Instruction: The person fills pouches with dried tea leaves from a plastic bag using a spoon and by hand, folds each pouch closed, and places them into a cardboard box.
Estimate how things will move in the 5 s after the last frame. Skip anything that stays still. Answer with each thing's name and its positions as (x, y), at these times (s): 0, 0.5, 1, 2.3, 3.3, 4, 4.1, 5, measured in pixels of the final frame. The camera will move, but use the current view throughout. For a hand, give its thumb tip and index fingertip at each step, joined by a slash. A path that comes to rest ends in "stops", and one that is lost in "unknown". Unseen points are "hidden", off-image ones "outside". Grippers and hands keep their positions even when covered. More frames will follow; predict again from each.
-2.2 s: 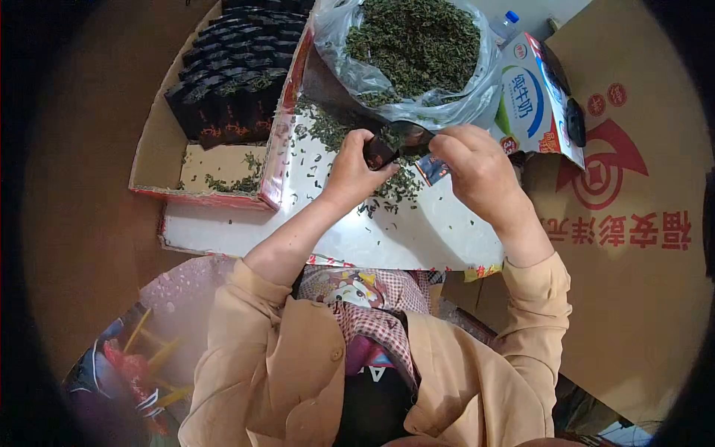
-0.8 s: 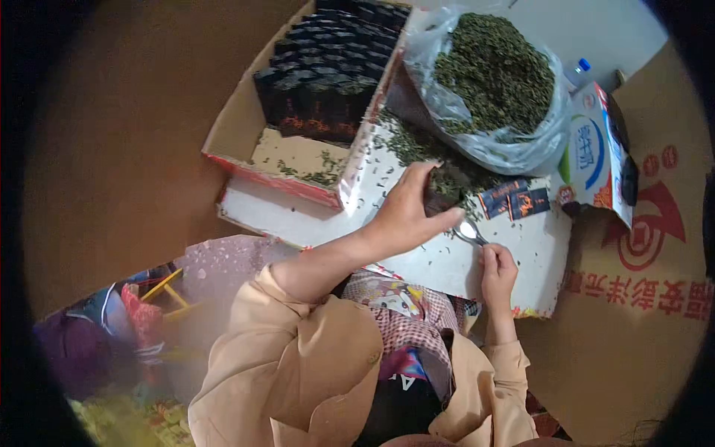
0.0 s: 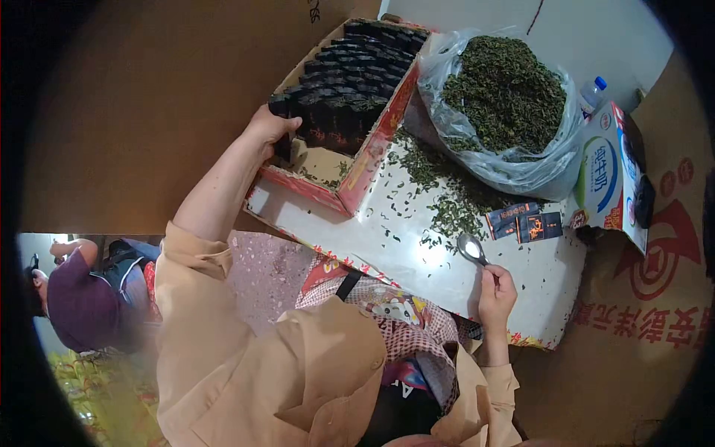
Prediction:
metal spoon: (474, 251) (471, 252) (471, 249) (482, 255) (478, 258) (487, 230) (488, 221) (460, 220)
black tea pouch: (281, 125) (290, 131) (296, 121) stops
black tea pouch: (540, 227) (540, 227) (540, 227) (518, 243) (465, 219) (440, 211) (441, 210) (445, 219)
left hand: (302, 119)/(300, 104) (302, 124)/(291, 120) (289, 120)/(278, 114) (457, 260)/(464, 245) (461, 239)/(465, 193) (436, 225)/(442, 187) (435, 226)/(443, 187) (437, 230)/(449, 199)
right hand: (487, 273)/(487, 269) (485, 276)/(485, 272) (478, 277)/(481, 273) (547, 247)/(550, 247) (481, 269)/(497, 246) (504, 254)/(505, 248) (506, 248)/(508, 242) (472, 225)/(474, 225)

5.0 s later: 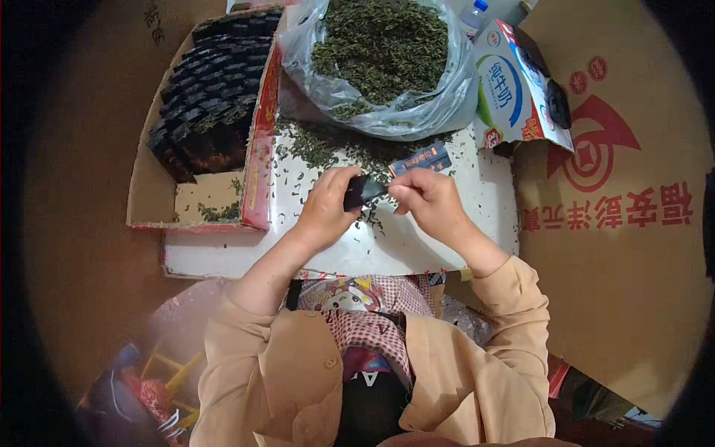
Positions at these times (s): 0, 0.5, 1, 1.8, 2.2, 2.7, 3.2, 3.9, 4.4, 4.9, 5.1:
metal spoon: (378, 191) (379, 185) (426, 81) (387, 87) (389, 93) (391, 135) (382, 155) (398, 98) (378, 97) (383, 112) (391, 137)
black tea pouch: (360, 192) (364, 187) (356, 182) (346, 180) (347, 174) (349, 162) (361, 166) (353, 160) (345, 157) (349, 157) (353, 155)
left hand: (356, 207)/(356, 172) (372, 200)/(361, 173) (366, 191)/(350, 168) (358, 191)/(338, 165) (364, 186)/(340, 158) (365, 177)/(340, 148) (370, 179)/(351, 148) (365, 174)/(343, 143) (363, 170)/(336, 142) (365, 171)/(340, 146) (371, 172)/(346, 145)
right hand: (391, 191)/(393, 189) (402, 171)/(403, 180) (446, 87)/(449, 86) (396, 82)/(394, 81) (409, 84)/(406, 87) (431, 134)/(427, 133) (415, 157)/(406, 150) (428, 110)/(420, 102) (390, 88)/(388, 89) (425, 118)/(421, 117) (430, 137)/(426, 136)

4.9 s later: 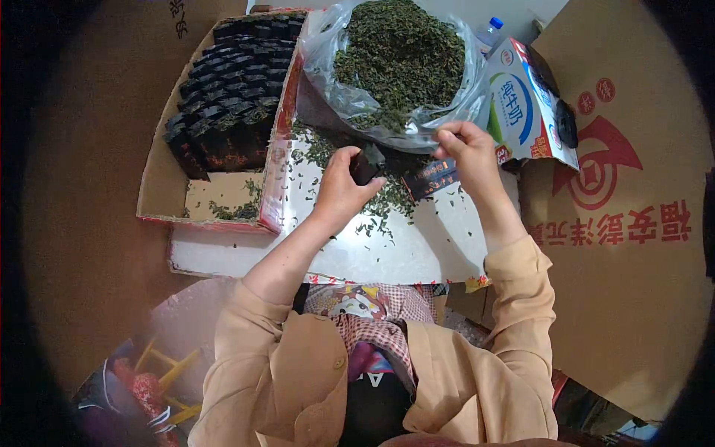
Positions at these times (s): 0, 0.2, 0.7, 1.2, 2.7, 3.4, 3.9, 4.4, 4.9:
metal spoon: (402, 124) (409, 149) (404, 156) (413, 126) (409, 128) (414, 155) (402, 157) (389, 168) (414, 173)
black tea pouch: (366, 165) (370, 164) (376, 170) (368, 167) (370, 160) (382, 167) (383, 170) (374, 175) (356, 192)
left hand: (380, 181)/(357, 154) (386, 182)/(363, 154) (391, 184)/(370, 154) (383, 181)/(357, 151) (389, 179)/(361, 149) (398, 183)/(374, 151) (396, 185)/(373, 156) (391, 187)/(367, 160) (374, 204)/(357, 176)
right hand: (441, 132)/(438, 132) (446, 151)/(442, 150) (437, 175)/(427, 164) (449, 146)/(438, 135) (444, 132)/(440, 133) (445, 167)/(435, 159) (432, 185)/(420, 175) (416, 202)/(405, 188) (455, 192)/(449, 188)

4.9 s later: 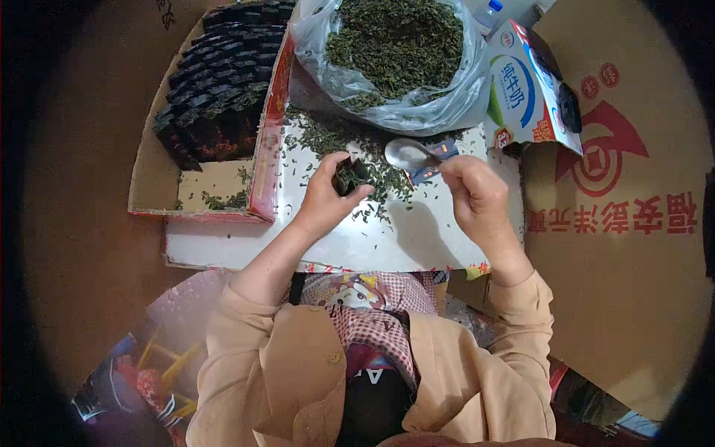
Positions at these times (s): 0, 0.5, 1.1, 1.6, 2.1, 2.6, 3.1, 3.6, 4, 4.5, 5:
metal spoon: (411, 155) (403, 206) (404, 207) (404, 206) (403, 206) (406, 207) (416, 215) (417, 212) (416, 210) (410, 208) (410, 207)
black tea pouch: (351, 177) (356, 182) (186, 125) (235, 144) (238, 137) stops
black tea pouch: (431, 161) (431, 161) (431, 161) (431, 161) (431, 161) (431, 161) (450, 156) (442, 162) (441, 163) (424, 167) (334, 256)
left hand: (370, 188)/(352, 160) (367, 196)/(358, 163) (203, 127)/(191, 92) (243, 146)/(237, 128) (236, 145)/(215, 135) (298, 172)/(277, 157) (438, 172)/(435, 156) (430, 177)/(428, 173) (424, 175)/(421, 171) (395, 172)/(393, 169) (313, 277)/(313, 274)
right hand: (455, 175)/(448, 171) (432, 216)/(430, 214) (429, 219)/(427, 217) stops

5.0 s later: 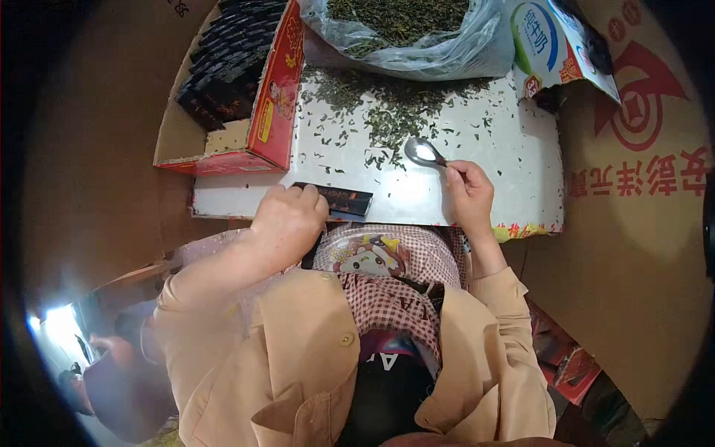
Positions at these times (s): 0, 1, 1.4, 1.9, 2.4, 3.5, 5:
metal spoon: (426, 153) (443, 145) (446, 142) (460, 137) (441, 142) (411, 115) (409, 23)
black tea pouch: (337, 200) (396, 150) (402, 176) (400, 121) (403, 134) (401, 125) (373, 99)
left hand: (311, 219)/(311, 215) (367, 156)/(366, 153) (381, 192)/(379, 190) (384, 148)/(383, 147) (385, 155)/(386, 145) (402, 136)/(398, 104) (387, 106)/(360, 83)
right hand: (450, 172)/(450, 168) (466, 167)/(464, 162) (470, 165)/(468, 160) (480, 165)/(480, 160) (457, 153)/(454, 148) (437, 106)/(435, 113) (429, 27)/(425, 19)

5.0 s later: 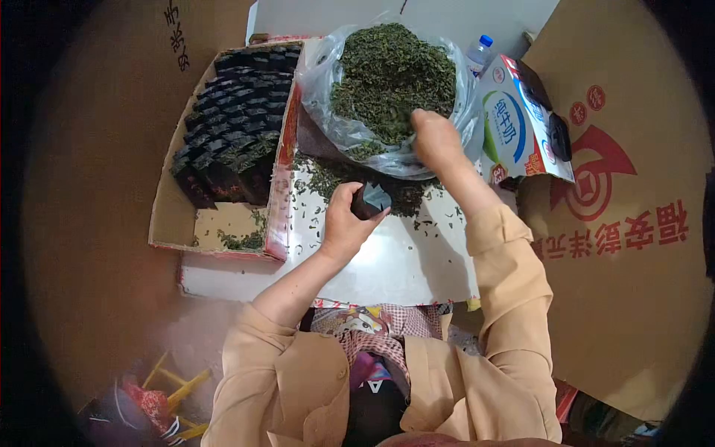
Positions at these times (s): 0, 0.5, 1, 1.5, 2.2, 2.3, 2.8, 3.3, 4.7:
metal spoon: (404, 126) (391, 131) (408, 146) (411, 189) (401, 179) (396, 186) (403, 126) (382, 130) (414, 191)
black tea pouch: (370, 201) (371, 195) (372, 191) (379, 196) (374, 194) (375, 193) (373, 193) (371, 195) (385, 200)
left hand: (384, 210)/(361, 188) (388, 209)/(362, 184) (391, 206)/(365, 179) (393, 213)/(373, 184) (388, 208)/(365, 181) (387, 208)/(365, 180) (384, 205)/(363, 182) (383, 207)/(362, 183) (397, 215)/(379, 187)
right hand: (421, 132)/(419, 123) (410, 119)/(407, 121) (444, 152)/(441, 154) (440, 179)/(439, 182) (435, 189)/(423, 183) (431, 195)/(417, 192) (426, 132)/(418, 126) (396, 118)/(392, 120) (436, 186)/(432, 183)

